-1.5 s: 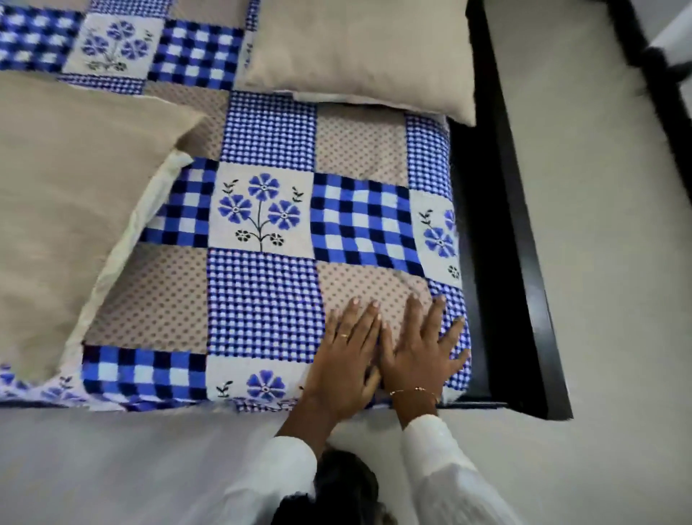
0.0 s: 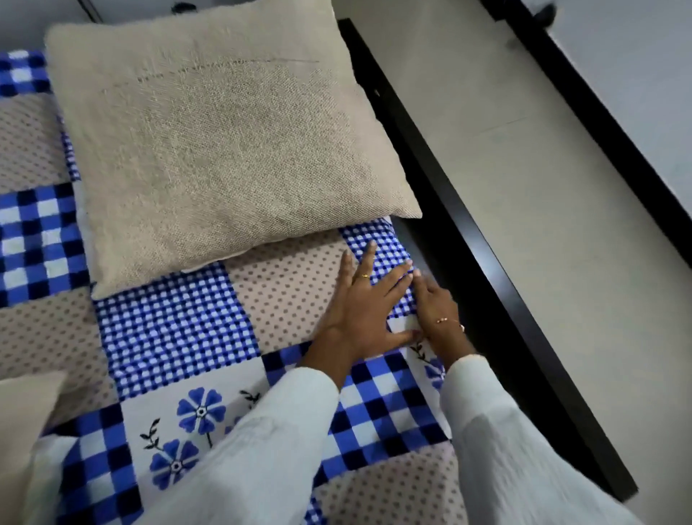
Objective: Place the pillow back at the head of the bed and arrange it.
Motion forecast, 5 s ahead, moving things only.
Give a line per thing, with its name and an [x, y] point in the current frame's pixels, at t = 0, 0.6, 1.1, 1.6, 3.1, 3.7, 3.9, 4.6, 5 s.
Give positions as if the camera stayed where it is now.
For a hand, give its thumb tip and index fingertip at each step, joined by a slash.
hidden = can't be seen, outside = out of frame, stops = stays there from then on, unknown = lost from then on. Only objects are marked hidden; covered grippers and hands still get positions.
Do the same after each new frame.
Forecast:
beige square pillow: [22, 444] hidden hidden hidden outside [316, 488] [328, 488] hidden hidden
left hand: [420, 331]/[409, 269] [456, 427]/[454, 402] [491, 482]/[474, 442] outside outside [372, 470]/[338, 426] outside unknown
right hand: [415, 272]/[410, 273] [473, 421]/[466, 396] [515, 514]/[511, 472] outside outside/[88, 520] [421, 467]/[455, 393] [430, 468]/[459, 401] unknown

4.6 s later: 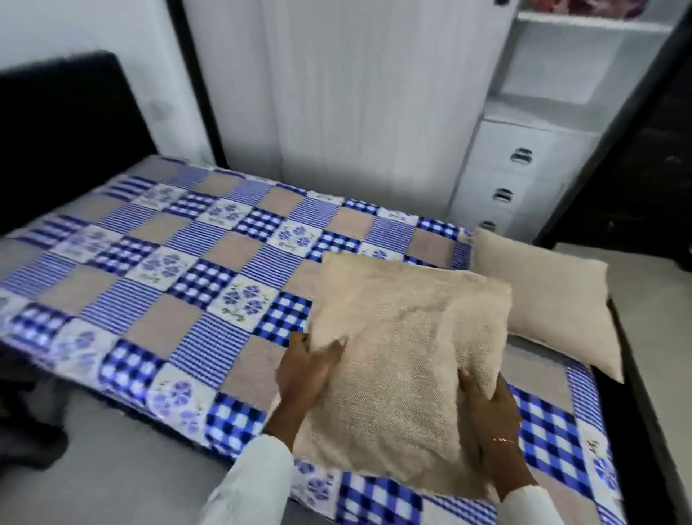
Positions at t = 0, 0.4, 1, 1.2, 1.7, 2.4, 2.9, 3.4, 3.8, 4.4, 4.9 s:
beige square pillow: [400, 368] [185, 293] [44, 207] [22, 204] [24, 236] [13, 237] stops
beige pillow with stitched line: [549, 298] [549, 298] [549, 298] [549, 298] [549, 298] [549, 298] [549, 298] [549, 298] [527, 298] [505, 277] [335, 219]
left hand: [344, 334]/[314, 340] [92, 258]/[74, 265] outside outside outside [144, 212]/[151, 206] [338, 284]/[342, 286] [472, 320]/[476, 324] [491, 301]/[488, 307] [468, 248]/[456, 258] [248, 201]/[254, 212]
right hand: [461, 368]/[469, 365] [232, 276]/[253, 274] [72, 186]/[93, 190] [48, 189]/[70, 192] [39, 236]/[61, 238] [145, 215]/[173, 210] [341, 291]/[363, 289] [485, 322]/[483, 325] [524, 316]/[508, 318] [499, 263]/[495, 263] [283, 211]/[292, 211]

